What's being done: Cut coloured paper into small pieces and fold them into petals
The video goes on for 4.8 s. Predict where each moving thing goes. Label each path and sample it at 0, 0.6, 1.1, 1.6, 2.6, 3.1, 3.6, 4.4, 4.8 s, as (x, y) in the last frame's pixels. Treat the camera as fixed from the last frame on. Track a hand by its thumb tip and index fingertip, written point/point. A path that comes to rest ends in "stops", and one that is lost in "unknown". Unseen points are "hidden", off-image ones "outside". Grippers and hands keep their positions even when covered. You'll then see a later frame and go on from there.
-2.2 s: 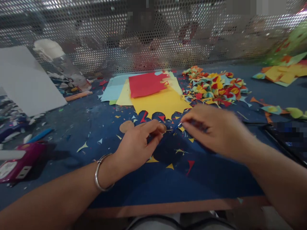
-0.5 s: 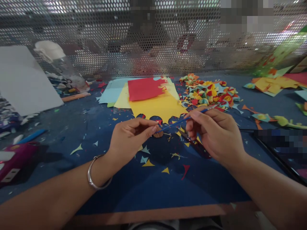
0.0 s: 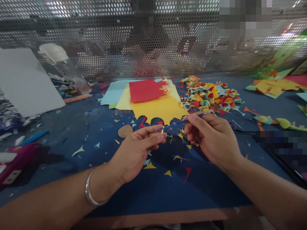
thin blue paintbrush: (189, 119) (192, 117) (186, 137) (186, 138) (186, 139) (187, 139) (188, 141) (188, 137) (188, 136)
thin pale yellow paper strip: (163, 131) (162, 131) (167, 135) (168, 135) (168, 137) (168, 140) (169, 142) (161, 133) (163, 138)
left hand: (163, 135)/(162, 128) (163, 132)/(161, 132) (169, 138)/(165, 138) (170, 139)/(165, 139) (171, 141)/(166, 141) (172, 145)/(165, 140) (170, 147)/(166, 143) (166, 137)/(159, 135) (168, 138)/(163, 136)
right hand: (189, 115)/(186, 124) (194, 113)/(189, 120) (171, 135)/(170, 137) (170, 136)/(171, 139) (170, 137)/(171, 141) (170, 137)/(172, 142) (171, 137)/(173, 144) (182, 132)/(176, 142) (180, 128)/(175, 139)

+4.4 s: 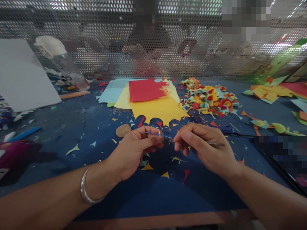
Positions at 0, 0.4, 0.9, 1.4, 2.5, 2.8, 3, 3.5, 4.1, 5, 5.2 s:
thin blue paintbrush: (188, 139) (189, 138) (190, 137) (192, 139) (188, 139) (187, 139) (187, 140) (188, 141) (187, 137) (196, 129) (196, 130)
thin pale yellow paper strip: (160, 134) (162, 139) (163, 143) (166, 147) (161, 143) (161, 143) (161, 142) (162, 140) (162, 137) (154, 125) (152, 123)
left hand: (165, 138)/(158, 135) (167, 139)/(162, 136) (166, 135)/(164, 141) (167, 140)/(167, 138) (166, 137)/(162, 134) (166, 140)/(160, 136) (166, 144)/(159, 138) (167, 142)/(160, 139) (167, 142)/(157, 127) (153, 126)/(147, 125) (149, 123)/(144, 123)
right hand: (182, 133)/(176, 143) (181, 129)/(175, 140) (182, 126)/(176, 139) (182, 128)/(177, 141) (174, 141)/(179, 147) (172, 143)/(177, 147) (171, 145)/(177, 148) (173, 142)/(177, 150) (174, 136)/(177, 145) (186, 126)/(185, 135) (184, 126)/(186, 137)

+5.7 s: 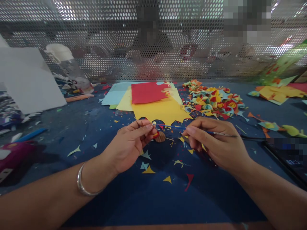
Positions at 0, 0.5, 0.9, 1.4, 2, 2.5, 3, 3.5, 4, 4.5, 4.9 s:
thin blue paintbrush: (199, 131) (199, 134) (198, 135) (199, 137) (199, 141) (199, 142) (198, 142) (198, 143) (197, 142) stops
thin pale yellow paper strip: (153, 126) (157, 128) (161, 132) (163, 137) (164, 142) (164, 148) stops
left hand: (152, 125)/(149, 125) (157, 128)/(153, 125) (163, 135)/(162, 130) (164, 132)/(165, 140) (168, 138)/(162, 143) (169, 145)/(162, 142) (168, 145)/(162, 140) (166, 139)/(164, 141) (167, 146)/(163, 140) (168, 149)/(162, 142) (169, 151)/(163, 142)
right hand: (186, 128)/(189, 141) (183, 130)/(189, 144) (183, 132)/(185, 144) (182, 133)/(185, 148) (182, 137)/(187, 152) (182, 139)/(188, 154) (179, 140)/(186, 152) (179, 140)/(186, 153) (177, 144)/(187, 153) stops

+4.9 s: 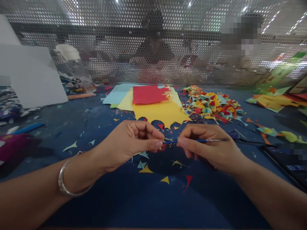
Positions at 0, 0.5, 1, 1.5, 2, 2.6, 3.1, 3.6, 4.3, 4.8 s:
thin blue paintbrush: (195, 141) (192, 141) (192, 139) (196, 139) (198, 135) (201, 130) stops
thin pale yellow paper strip: (162, 143) (161, 141) (161, 140) (160, 137) (157, 132) (154, 123) (152, 123) (152, 125) (153, 125) (155, 127)
left hand: (168, 147)/(162, 139) (167, 145)/(161, 138) (165, 141)/(163, 137) (163, 139)/(158, 132) (159, 133)/(154, 129) (152, 125)/(152, 119) (153, 126)/(151, 117) (154, 127)/(147, 113) (154, 128)/(146, 114) (159, 130)/(149, 116)
right hand: (176, 140)/(184, 150) (175, 141)/(182, 150) (175, 139)/(184, 149) (177, 136)/(184, 145) (181, 132)/(189, 144) (188, 127)/(191, 136) (188, 127)/(192, 138) (187, 128)/(191, 140) stops

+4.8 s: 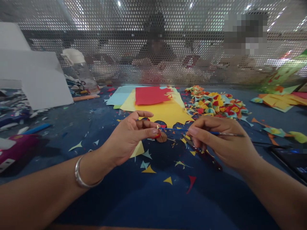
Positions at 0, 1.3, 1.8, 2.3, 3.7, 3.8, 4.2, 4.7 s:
thin blue paintbrush: (202, 132) (201, 138) (192, 142) (186, 170) stops
thin pale yellow paper strip: (157, 127) (154, 128) (155, 143) (157, 159) stops
red and yellow folded paper petals: (157, 135) (157, 135) (157, 135) (156, 131) (174, 144) (174, 145) (173, 147) (171, 150)
left hand: (161, 131)/(152, 116) (156, 128)/(149, 117) (158, 147)/(163, 139) (155, 129)/(157, 129) (173, 146)/(171, 142) (173, 146)/(171, 141) (173, 150)/(170, 144) (173, 157)/(170, 146)
right hand: (187, 128)/(194, 142) (187, 134)/(190, 144) (183, 139)/(184, 144) (183, 147)/(184, 152) (179, 145)/(175, 147) (179, 145)/(175, 147) (180, 147)/(174, 150) (178, 150)/(173, 153)

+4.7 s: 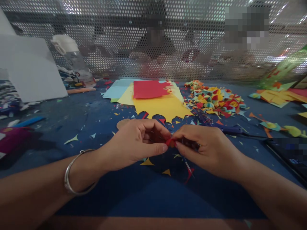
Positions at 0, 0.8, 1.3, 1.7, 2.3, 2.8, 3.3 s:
red and yellow folded paper petals: (171, 142) (171, 143) (169, 143) (165, 145) (160, 167) (164, 155) (171, 140)
left hand: (172, 149)/(169, 138) (165, 149)/(169, 145) (162, 141)/(167, 145) (161, 140)/(169, 134) (161, 164)/(169, 147) (163, 137)/(167, 126) (161, 138)/(168, 141)
right hand: (178, 142)/(172, 145) (179, 144)/(174, 148) (177, 143)/(173, 148) (174, 145)/(170, 150) (169, 166)/(158, 163) (171, 157)/(164, 155) (177, 142)/(172, 139)

